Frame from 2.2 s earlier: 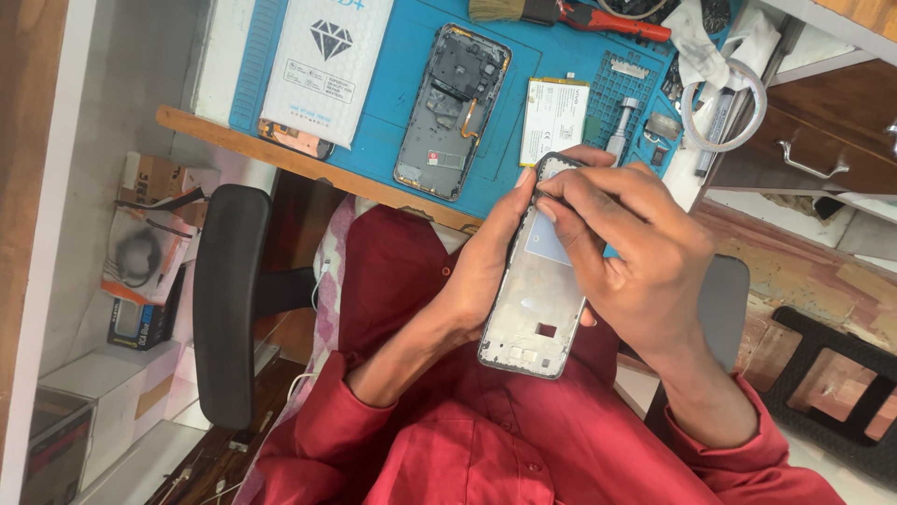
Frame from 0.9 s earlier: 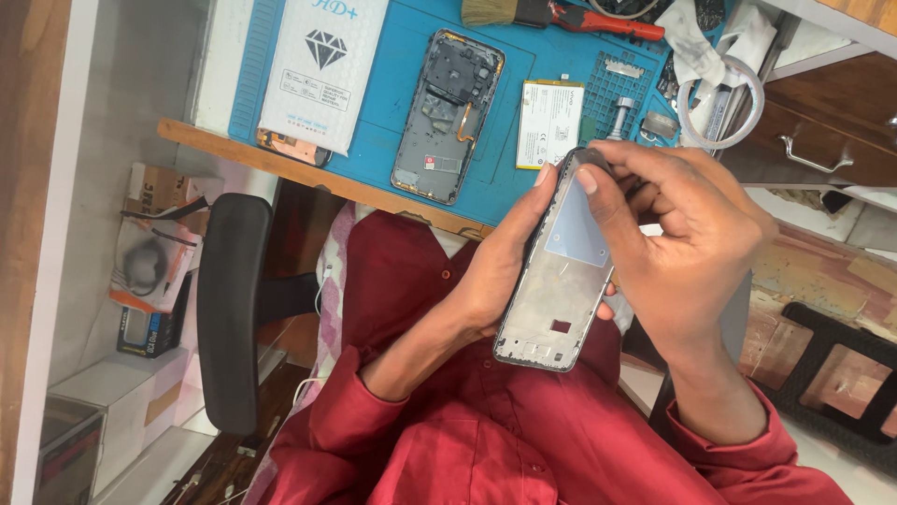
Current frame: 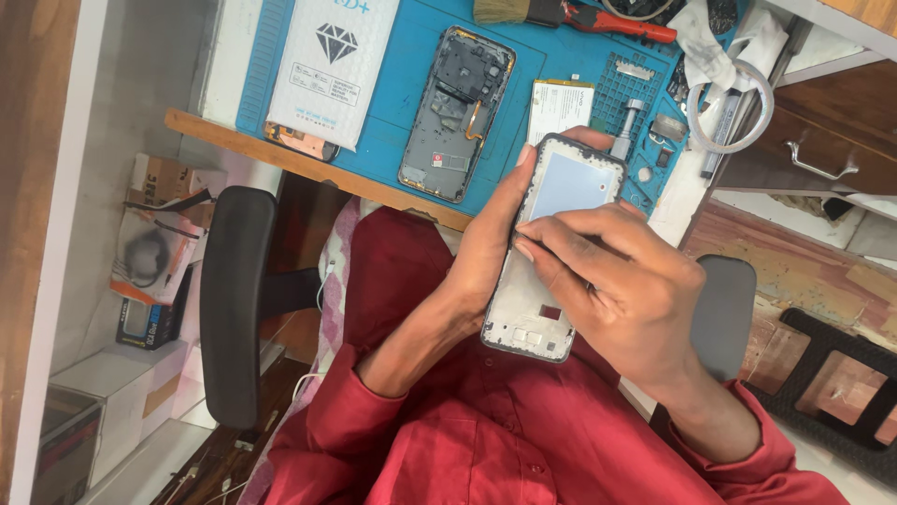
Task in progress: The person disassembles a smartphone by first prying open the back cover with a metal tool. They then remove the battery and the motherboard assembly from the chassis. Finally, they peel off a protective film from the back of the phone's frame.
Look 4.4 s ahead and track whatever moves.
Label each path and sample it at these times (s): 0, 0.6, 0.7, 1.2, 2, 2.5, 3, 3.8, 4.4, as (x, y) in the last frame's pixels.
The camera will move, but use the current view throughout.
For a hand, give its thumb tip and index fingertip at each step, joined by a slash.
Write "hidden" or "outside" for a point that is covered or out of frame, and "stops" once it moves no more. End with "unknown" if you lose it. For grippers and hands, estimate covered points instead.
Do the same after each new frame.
silver phone frame with blue patch: (554, 248) (559, 231) (562, 231) (562, 231) (574, 236) (591, 255) (579, 241) (584, 275) (584, 278)
small dark metal blade: (519, 236) (522, 231) (523, 231) (534, 215) (548, 213) (586, 186) hidden hidden (609, 178)
left hand: (523, 148)/(599, 144) (517, 137)/(593, 130) (516, 138)/(595, 125) (512, 138)/(592, 133) (530, 134)/(609, 138) (561, 155)/(635, 159) (531, 145)/(622, 137) (559, 172)/(638, 178) (559, 185)/(629, 211)
right hand: (528, 246)/(535, 224) (526, 256)/(530, 233) (532, 242)/(537, 215) (539, 230)/(554, 202) (555, 225)/(570, 202) (591, 197)/(610, 175) (549, 283)/(556, 259) (582, 237)/(598, 216) (612, 190)/(638, 168)

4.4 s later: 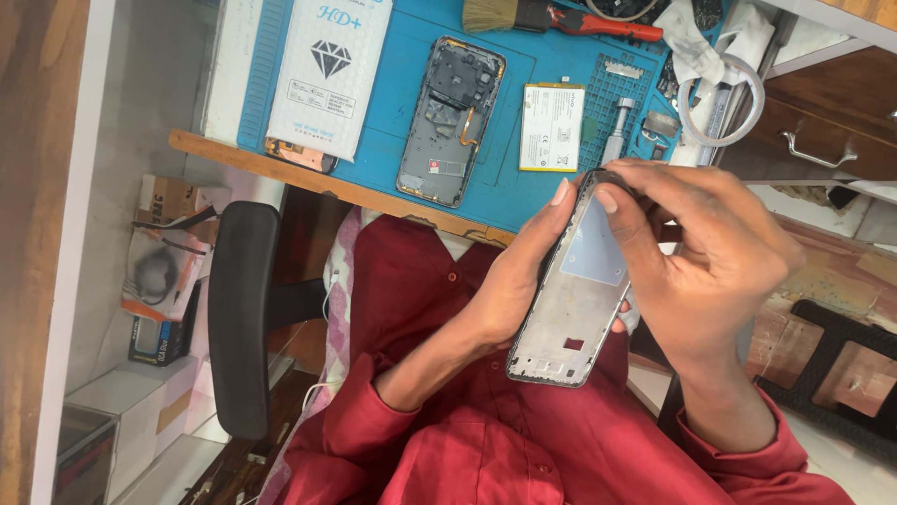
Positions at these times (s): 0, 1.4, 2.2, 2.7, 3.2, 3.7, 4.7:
silver phone frame with blue patch: (582, 278) (541, 207) (554, 205) (531, 193) (535, 195) (557, 202) (568, 206)
small dark metal blade: (603, 178) hidden (521, 247) hidden hidden hidden (536, 245)
left hand: (554, 186)/(625, 210) (482, 122)/(550, 101) (496, 117)/(569, 99) (473, 108)/(540, 78) (483, 105)/(543, 71) (504, 109)/(567, 89) (515, 110)/(589, 98)
right hand: (606, 190)/(631, 168) (509, 281)/(512, 260) (525, 258)/(534, 232) (511, 300)/(506, 283) (510, 297)/(508, 273) (542, 275)/(542, 254) (544, 257)/(554, 229)

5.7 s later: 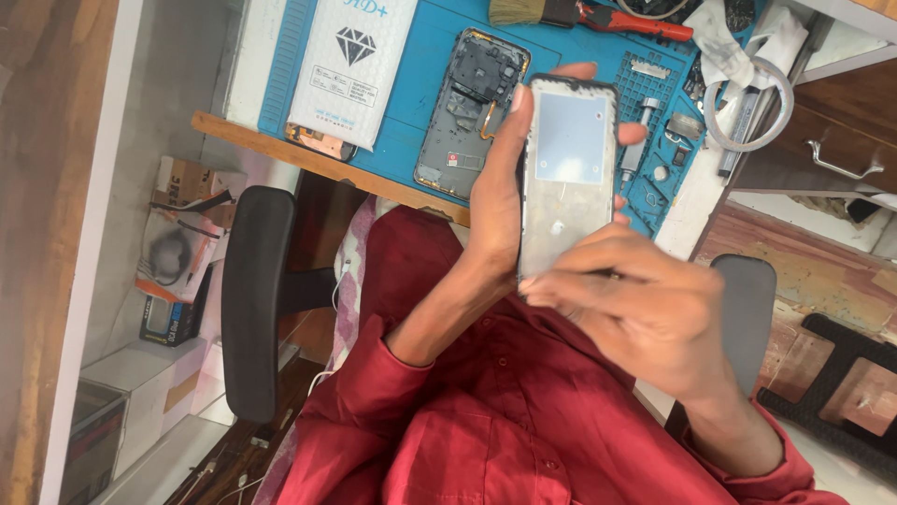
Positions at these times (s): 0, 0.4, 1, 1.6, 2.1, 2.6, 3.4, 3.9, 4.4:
silver phone frame with blue patch: (566, 188) (579, 201) (580, 199) (581, 197) (577, 197) (575, 195) (578, 194) (570, 188) (582, 174)
small dark metal blade: hidden hidden hidden (559, 236) (567, 248) hidden hidden (596, 219) (565, 225)
left hand: (511, 91)/(587, 74) (528, 103)/(597, 95) (530, 96)/(603, 86) (525, 103)/(599, 85) (518, 101)/(594, 85) (515, 99)/(593, 82) (535, 118)/(603, 80) (530, 113)/(597, 84) (542, 127)/(617, 115)
right hand: (541, 292)/(542, 273) (547, 258)/(552, 234) (547, 259)/(554, 234) (565, 243)/(571, 221) (570, 254)/(575, 229) (559, 275)/(557, 255) (558, 276)/(549, 259) (593, 231)/(595, 198) (572, 238)/(582, 212)

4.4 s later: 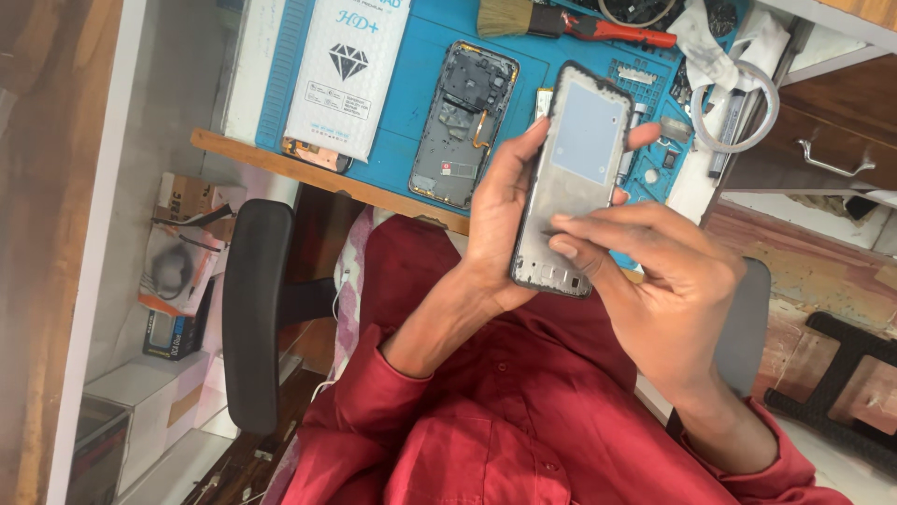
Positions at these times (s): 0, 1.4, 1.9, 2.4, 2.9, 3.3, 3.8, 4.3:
silver phone frame with blue patch: (572, 180) (565, 183) (569, 187) (573, 203) (588, 216) (605, 237) (592, 211) (586, 202)
small dark metal blade: (555, 230) (512, 274) (514, 268) hidden hidden hidden (536, 272) (523, 252)
left hand: (531, 135)/(604, 122) (525, 128)/(604, 114) (530, 130)/(599, 123) (554, 149)/(613, 152) (573, 153)/(627, 162) (593, 172)/(622, 199) (572, 146)/(646, 159) (568, 140)/(620, 142)
right hand: (562, 242)/(571, 217) (523, 285)/(523, 263) (524, 272)/(522, 251) (534, 288)/(523, 264) (549, 295)/(532, 269) (583, 300)/(543, 285) (555, 276)/(547, 255) (531, 262)/(532, 238)

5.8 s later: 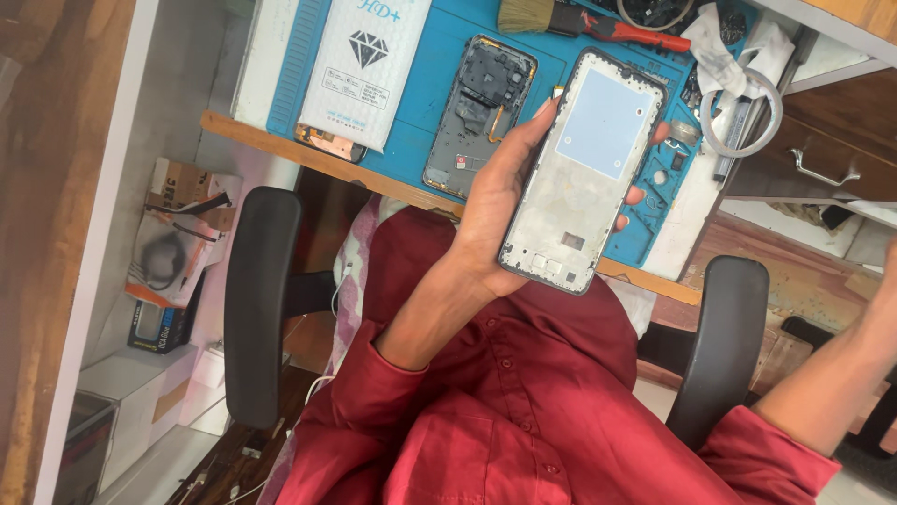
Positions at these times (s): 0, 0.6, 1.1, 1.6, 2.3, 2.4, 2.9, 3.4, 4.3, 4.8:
silver phone frame with blue patch: (583, 173) (601, 204) (654, 181) (590, 183) (639, 239) (643, 241) (648, 243) (643, 254) (631, 235) (632, 227)
small dark metal blade: hidden hidden hidden hidden (592, 201) (589, 195) (585, 198) hidden hidden (574, 223)
left hand: (541, 104)/(627, 117) (582, 133)/(653, 156) (589, 198)/(599, 111) (619, 246)/(536, 110) (632, 294)/(618, 172) (634, 292)/(620, 176) (632, 289)/(611, 193) (635, 299)/(607, 197) (626, 284)/(605, 187) (630, 279)/(614, 177)

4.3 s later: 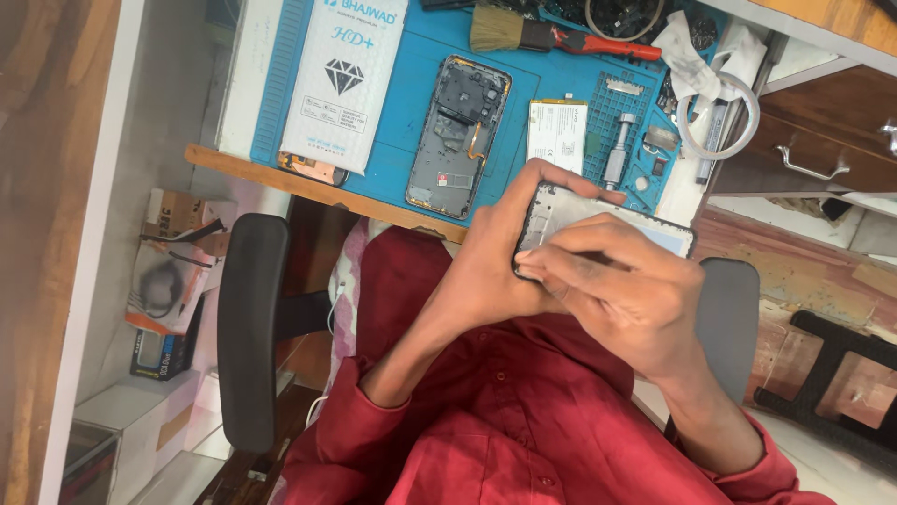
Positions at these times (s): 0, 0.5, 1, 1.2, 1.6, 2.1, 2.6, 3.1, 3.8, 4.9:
silver phone frame with blue patch: (605, 241) (606, 233) (602, 232) (601, 230) (600, 230) (597, 236) (599, 235) (585, 232) (565, 237) (582, 277)
small dark metal blade: hidden (548, 233) (543, 227) (540, 227) (527, 251) (523, 266) (531, 250) (530, 259) (531, 259) (569, 200)
left hand: (604, 290)/(576, 195) (607, 285)/(585, 185) (611, 278)/(578, 183) (607, 278)/(574, 182) (595, 260)/(571, 183) (594, 270)/(570, 184) (595, 268)/(573, 181) (583, 286)/(573, 185) (581, 297)/(576, 191) (515, 240)/(596, 176)
right hand: (540, 264)/(538, 245) (560, 240)/(563, 214) (550, 239)/(560, 213) (547, 239)/(557, 213) (537, 259)/(541, 237) (540, 268)/(531, 248) (542, 255)/(542, 230) (547, 261)/(540, 241) (553, 255)/(545, 233) (573, 213)/(591, 200)

